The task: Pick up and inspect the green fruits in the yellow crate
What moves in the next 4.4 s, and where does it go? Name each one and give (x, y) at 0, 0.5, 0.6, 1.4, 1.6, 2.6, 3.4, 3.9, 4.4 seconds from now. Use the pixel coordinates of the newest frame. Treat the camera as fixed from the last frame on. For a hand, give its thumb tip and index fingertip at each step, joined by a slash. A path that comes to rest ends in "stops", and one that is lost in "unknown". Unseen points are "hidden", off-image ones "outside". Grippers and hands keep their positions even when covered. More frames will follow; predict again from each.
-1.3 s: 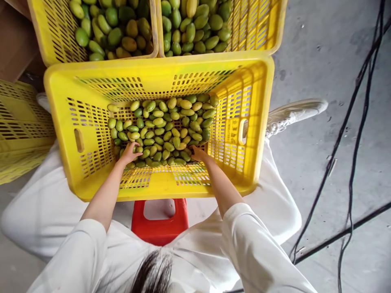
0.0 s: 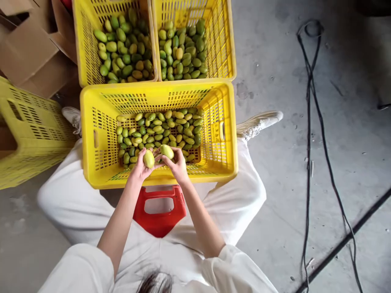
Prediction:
small yellow-green mango: (149, 160) (148, 173) (146, 175) (151, 175) (149, 176) (151, 178) (151, 179) (153, 174) (150, 178)
small green mango: (167, 151) (173, 170) (175, 170) (172, 173) (172, 177) (170, 179) (171, 180) (171, 173) (173, 177)
left hand: (148, 146)/(151, 152) (142, 166)/(146, 164) (145, 170)/(146, 167) (151, 171)/(150, 166) (155, 173)/(151, 168) (157, 171)/(153, 170) (152, 171)/(148, 170) (145, 163)/(151, 166) (152, 170)/(150, 168)
right hand: (163, 156)/(168, 149) (177, 167)/(174, 162) (177, 168)/(176, 164) (174, 171)/(174, 167) (169, 175)/(174, 169) (170, 169)/(171, 172) (168, 175)/(172, 170) (175, 166)/(171, 165) (177, 168)/(170, 168)

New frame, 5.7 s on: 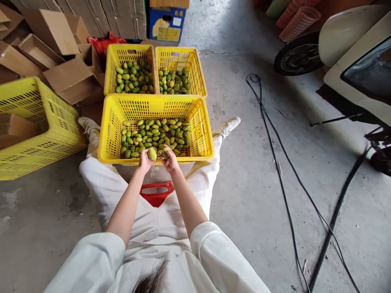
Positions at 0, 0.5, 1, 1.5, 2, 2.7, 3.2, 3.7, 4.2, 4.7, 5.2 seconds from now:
right hand: (163, 150)/(165, 146) (170, 145)/(164, 148) (164, 151)/(167, 150) (170, 148)/(165, 148) (161, 151)/(165, 150) (166, 148)/(165, 149) (164, 146)/(162, 154) (165, 148)/(166, 146) (166, 146)/(162, 149) (163, 144)/(165, 144) (169, 148)/(166, 147)

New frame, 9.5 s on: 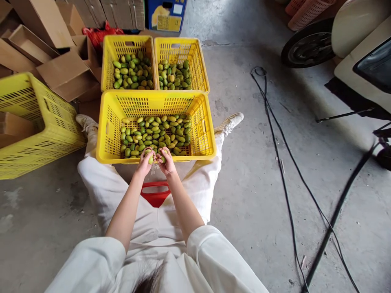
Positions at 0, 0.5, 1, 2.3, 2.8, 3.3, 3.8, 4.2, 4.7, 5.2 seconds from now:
left hand: (154, 150)/(150, 149) (146, 145)/(147, 146) (149, 144)/(151, 146) (146, 147)/(148, 145) (150, 148)/(148, 147) stops
right hand: (159, 151)/(164, 150) (165, 147)/(164, 143) (160, 152)/(164, 146) (164, 148)/(164, 143) (159, 152)/(164, 147) (163, 149)/(165, 145) (167, 146)/(165, 151) (168, 144)/(163, 149) (163, 146)/(165, 144) (168, 146)/(165, 145)

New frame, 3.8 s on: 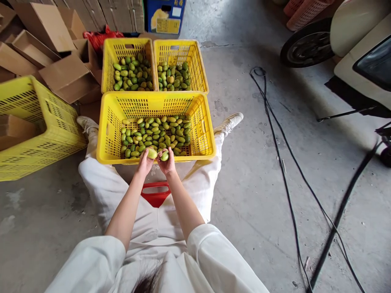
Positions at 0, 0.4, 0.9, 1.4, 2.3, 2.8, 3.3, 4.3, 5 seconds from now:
right hand: (166, 146)/(165, 151) (168, 145)/(163, 149) stops

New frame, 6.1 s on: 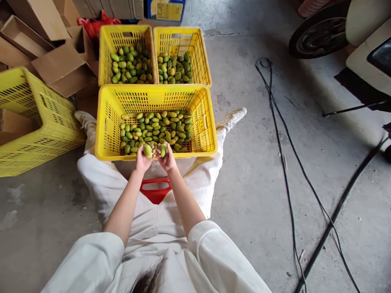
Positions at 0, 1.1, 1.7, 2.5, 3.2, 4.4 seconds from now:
small yellow-green mango: (148, 151) (148, 148) (148, 147) (148, 157) (151, 155) (156, 153)
small green mango: (163, 150) (163, 148) (165, 149) (164, 156) (164, 156) (183, 68)
left hand: (145, 143)/(148, 145) (143, 146)/(147, 141) (142, 143)/(147, 144) (150, 145)/(148, 147) (150, 144)/(150, 148) (154, 145)/(156, 149)
right hand: (165, 143)/(165, 143) (166, 145)/(164, 139) (169, 142)/(164, 143) (165, 143)/(165, 149) (167, 144)/(166, 152) (198, 75)/(186, 74)

